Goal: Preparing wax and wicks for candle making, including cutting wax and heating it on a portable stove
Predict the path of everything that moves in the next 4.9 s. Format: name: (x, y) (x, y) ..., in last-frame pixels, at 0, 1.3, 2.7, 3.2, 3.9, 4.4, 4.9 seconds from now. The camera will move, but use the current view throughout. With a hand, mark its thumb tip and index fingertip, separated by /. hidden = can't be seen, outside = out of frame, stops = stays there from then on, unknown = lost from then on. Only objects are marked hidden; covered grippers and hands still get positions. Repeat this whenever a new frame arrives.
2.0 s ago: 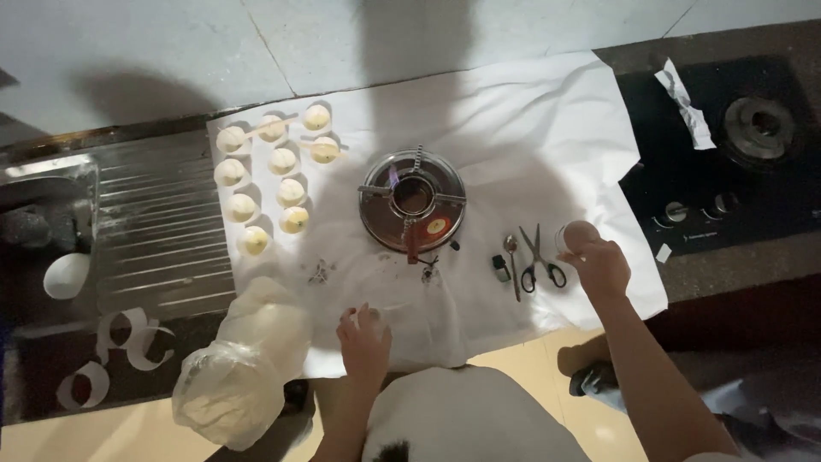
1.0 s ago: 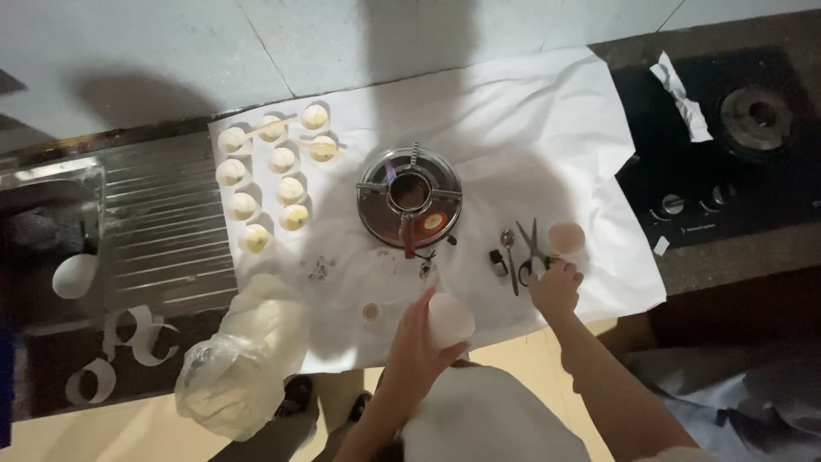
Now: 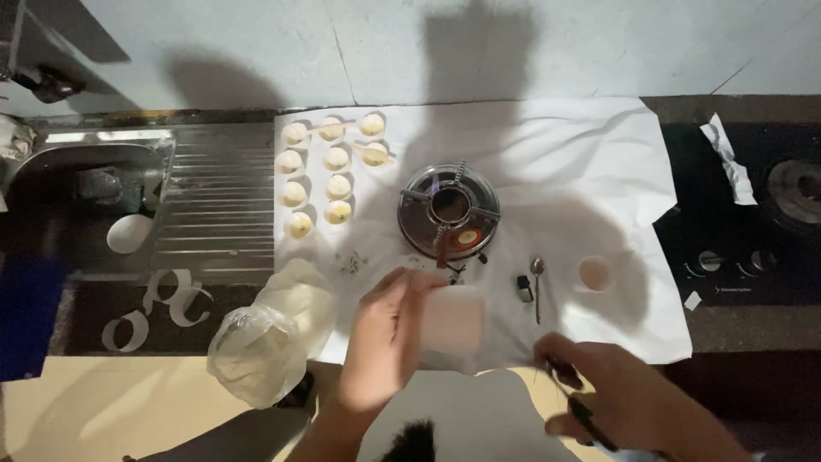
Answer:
white paper cup: (449, 320) (460, 323) (441, 320) (432, 315) (434, 315) (438, 314) (427, 311)
black-handled scissors: (571, 402) (508, 389) (489, 383) stops
left hand: (420, 284)/(449, 291) (409, 309)/(440, 285) (405, 315)/(418, 284) (409, 336)/(418, 294) (417, 332)/(416, 312) (410, 321)/(415, 300) (407, 314)/(412, 301)
right hand: (551, 426)/(545, 370) (504, 444)/(501, 424) (467, 432)/(469, 401) (463, 431)/(471, 403) (468, 429)/(462, 411) (465, 427)/(463, 403) (455, 420)/(471, 394)

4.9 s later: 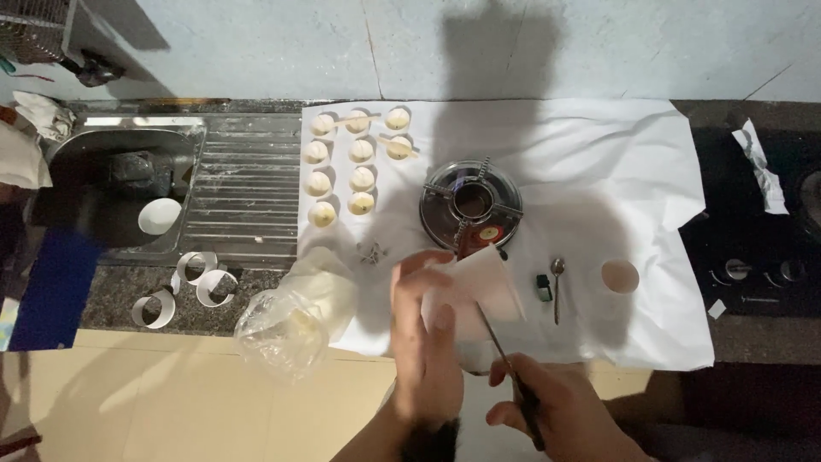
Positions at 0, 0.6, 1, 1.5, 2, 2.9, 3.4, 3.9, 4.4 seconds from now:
white paper cup: (470, 299) (472, 301) (473, 299) (467, 297) (469, 301) (477, 298) (475, 304) (475, 300) (458, 313)
black-handled scissors: (513, 373) (510, 374) (509, 374) (514, 374) (512, 374) (514, 373) (504, 374) (502, 369) (490, 354)
left hand: (450, 301)/(454, 288) (456, 323)/(457, 305) (469, 321)/(464, 312) (457, 306)/(455, 284) (461, 319)/(461, 295) (462, 296)/(483, 261) (458, 301)/(471, 271) (462, 310)/(474, 278) (461, 311)/(458, 283)
right hand: (482, 412)/(498, 387) (485, 415)/(499, 402) (498, 424)/(499, 414) (489, 416)/(500, 400) (496, 427)/(499, 411) (487, 418)/(505, 397) (491, 423)/(492, 412) (491, 417)/(491, 408) (492, 385)/(481, 395)

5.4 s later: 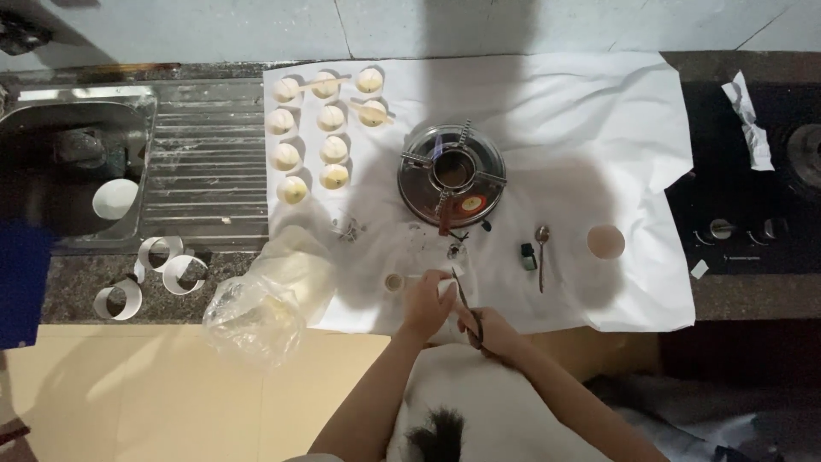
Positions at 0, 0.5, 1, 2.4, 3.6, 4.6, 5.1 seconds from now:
white paper cup: (445, 293) (412, 282) (422, 293) (508, 291) (490, 273) (437, 281) (438, 282)
black-handled scissors: (470, 312) (495, 325) (511, 280) stops
paper cup rim ring: hidden (454, 270) (454, 270) (176, 258) (202, 247) stops
left hand: (453, 284)/(447, 277) (397, 266)/(404, 270) (399, 268)/(420, 273) (195, 277)/(191, 277) (390, 300)/(395, 286) (371, 260)/(368, 258) (356, 242)/(357, 247)
right hand: (458, 305)/(465, 333) (482, 329)/(490, 345) (507, 297)/(525, 285) (502, 311)/(506, 306) (487, 285)/(494, 288) (443, 315)/(445, 289) (461, 350)/(464, 334)

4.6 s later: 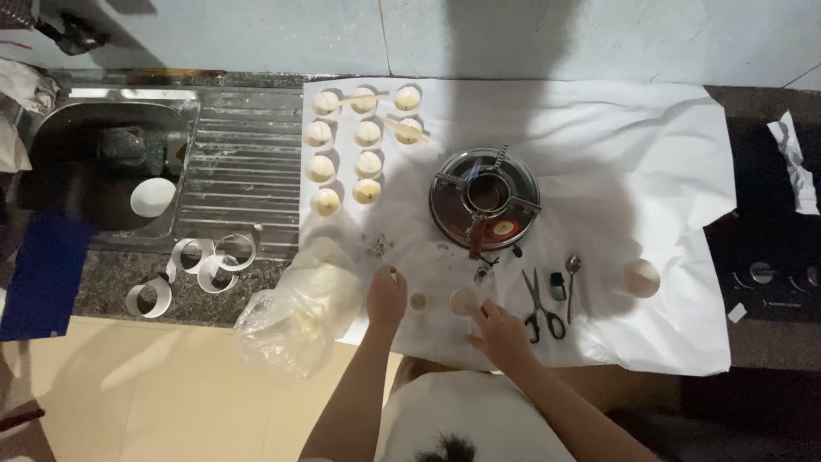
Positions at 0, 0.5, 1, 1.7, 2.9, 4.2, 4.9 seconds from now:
roll of white tape: (418, 302) (418, 302) (419, 302) (420, 302) (599, 448) (653, 454) (657, 461)
candle wick with metal tab: hidden (485, 371) (497, 365) (513, 357) (762, 304) hidden outside
left hand: (398, 276)/(394, 274) (382, 256)/(382, 260) (420, 303)/(417, 298) (434, 313)/(415, 287) outside/(610, 382) outside/(704, 412) outside/(697, 399)
right hand: (467, 338)/(471, 311) (487, 378)/(489, 360) (481, 344)/(471, 324) (500, 358)/(502, 361) (707, 318)/(711, 339) (729, 429)/(707, 415) outside

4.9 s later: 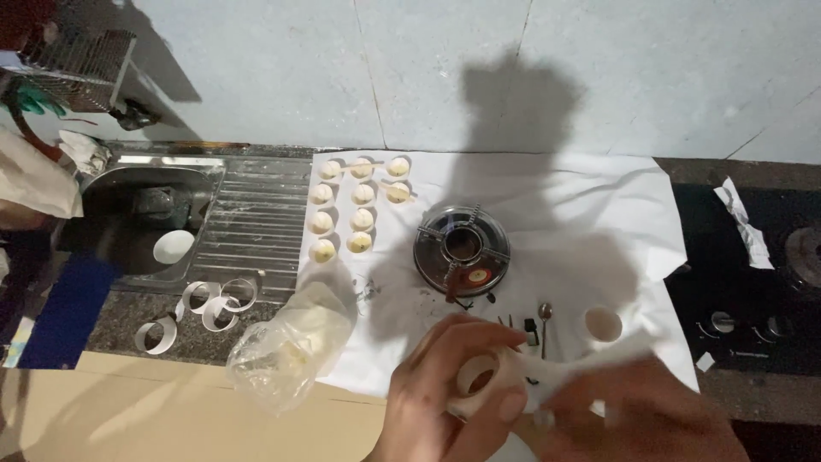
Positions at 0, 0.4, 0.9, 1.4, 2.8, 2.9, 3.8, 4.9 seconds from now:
roll of white tape: (485, 381) (472, 380) (480, 390) (490, 376) (468, 358) (469, 360) (472, 361) (475, 369)
candle wick with metal tab: (590, 413) (618, 379) (624, 383) (619, 359) (600, 360) (598, 353) (586, 354) (590, 357)
left hand: (513, 389)/(515, 341) (503, 389)/(515, 343) (509, 393)/(528, 352) (486, 356)/(523, 352) (491, 349)/(503, 322) (494, 351)/(506, 325) (491, 349)/(516, 331) (496, 359)/(522, 340)
right hand: (551, 408)/(547, 408) (556, 375)/(561, 367) (565, 374)/(567, 376) (566, 362)/(566, 372) (551, 350)/(554, 369) (550, 350)/(551, 352) (538, 341)/(542, 347) (545, 351)/(547, 348)

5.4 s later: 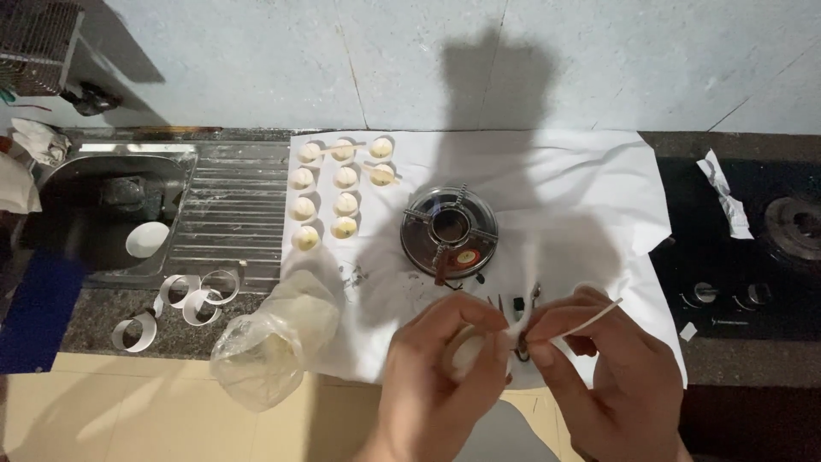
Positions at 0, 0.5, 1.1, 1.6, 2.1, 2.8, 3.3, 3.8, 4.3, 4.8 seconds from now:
roll of white tape: (472, 354) (468, 357) (471, 358) (477, 365) (458, 358) (456, 349) (395, 334) (369, 321) (374, 318) (381, 315)
candle wick with metal tab: (579, 327) (579, 362) (547, 350) (547, 327) (538, 316) (507, 311) (524, 315) (516, 348) (527, 349) (520, 349)
left hand: (499, 338)/(499, 337) (498, 332)/(492, 355) (489, 321)/(490, 347) (480, 340)/(501, 335) (489, 326)/(492, 347) (485, 336)/(488, 340) (391, 313)/(398, 321) (379, 316)/(378, 315) (422, 338)/(412, 301) (441, 342)/(425, 310)
right hand: (538, 343)/(537, 338) (530, 347)/(543, 352) (512, 328)/(521, 327) (510, 313)/(516, 311) (505, 315)/(504, 320) (506, 320)/(512, 338) (522, 316)/(524, 329) (515, 349)/(522, 361) (529, 346)/(532, 360) (522, 343)/(524, 358)

